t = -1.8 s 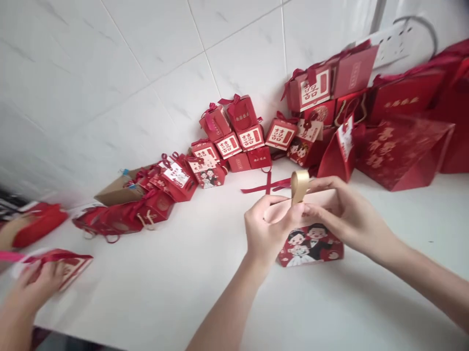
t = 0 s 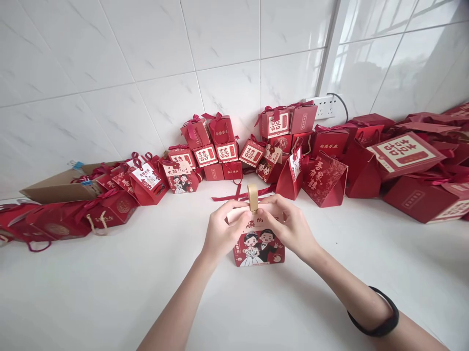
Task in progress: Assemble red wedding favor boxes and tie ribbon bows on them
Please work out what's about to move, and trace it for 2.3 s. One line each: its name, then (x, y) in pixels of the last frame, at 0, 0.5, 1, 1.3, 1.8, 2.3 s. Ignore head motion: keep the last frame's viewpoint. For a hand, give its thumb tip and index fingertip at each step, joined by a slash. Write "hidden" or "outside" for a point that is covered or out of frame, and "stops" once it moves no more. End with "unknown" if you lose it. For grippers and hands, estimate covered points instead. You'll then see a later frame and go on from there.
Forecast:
left hand: (250, 212)/(250, 210) (251, 212)/(248, 213) (253, 216)/(250, 208) (254, 215)/(245, 204) (256, 217)/(257, 218) (255, 216)/(249, 220)

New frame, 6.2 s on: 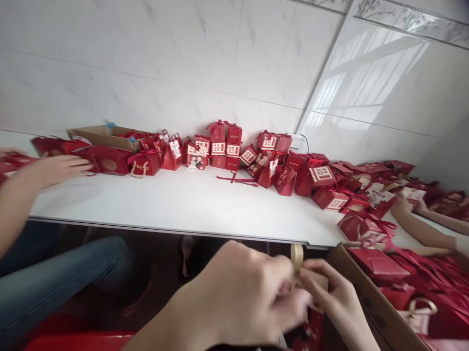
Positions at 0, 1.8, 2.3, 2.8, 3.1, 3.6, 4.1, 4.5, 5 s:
red bride-and-groom favor box with gold loop handle: (306, 327) hidden hidden (252, 203) (248, 207) (255, 196) (259, 163) (245, 162) (247, 161)

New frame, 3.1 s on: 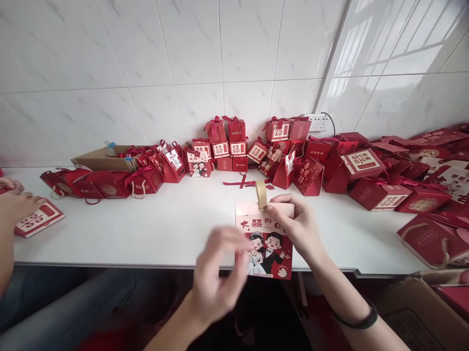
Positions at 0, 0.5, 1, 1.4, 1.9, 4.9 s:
red bride-and-groom favor box with gold loop handle: (265, 243) (273, 241) (271, 184) (249, 179) (253, 175) (263, 152)
left hand: (247, 258)/(254, 250) (281, 183)/(275, 189) (271, 129)/(268, 144) (247, 139)/(245, 152) (251, 141)/(248, 154) (212, 140)/(217, 133)
right hand: (267, 207)/(271, 208) (280, 189)/(278, 189) (271, 145)/(277, 142) (249, 146)/(251, 147) (253, 149)/(255, 153) (267, 163)/(267, 135)

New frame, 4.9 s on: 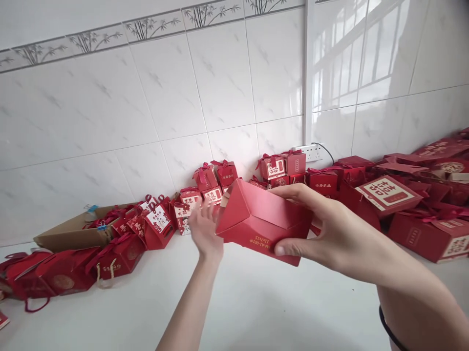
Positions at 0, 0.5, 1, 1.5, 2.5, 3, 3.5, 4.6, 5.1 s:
red bride-and-groom favor box with gold loop handle: (264, 222) (274, 230) (272, 229) (271, 229) (261, 229) (257, 231) (259, 233) (247, 222) (242, 224)
left hand: (193, 204)/(202, 189) (276, 252)/(241, 190) (285, 250)/(244, 198) (296, 260)/(251, 201) (273, 245)/(245, 199) (273, 249)/(251, 204) (275, 248)/(256, 205) (256, 238)/(211, 191) (252, 245)/(206, 194)
right hand: (274, 242)/(264, 195) (290, 237)/(265, 196) (272, 217)/(274, 207) (264, 234)/(277, 209) (270, 227)/(266, 198) (273, 225)/(268, 211) (269, 229)/(270, 211) (281, 259)/(285, 241) (297, 207)/(291, 188)

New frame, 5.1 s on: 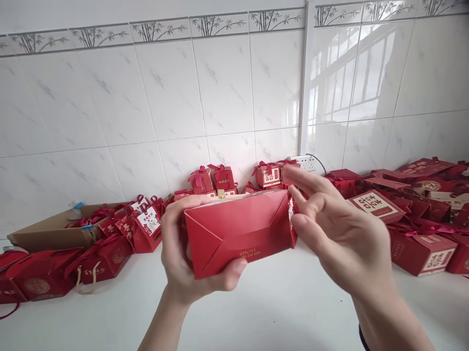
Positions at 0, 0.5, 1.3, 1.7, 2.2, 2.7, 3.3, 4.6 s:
red bride-and-groom favor box with gold loop handle: (239, 232) (247, 203) (253, 278) (266, 247) (253, 331) (253, 293) (256, 306) (261, 300)
right hand: (293, 218)/(287, 199) (286, 203)/(270, 197) (272, 212)/(272, 214) (271, 209)/(274, 214) (256, 245)/(255, 250) (248, 245)/(245, 233) (241, 246)/(250, 245) (248, 230)/(255, 235)

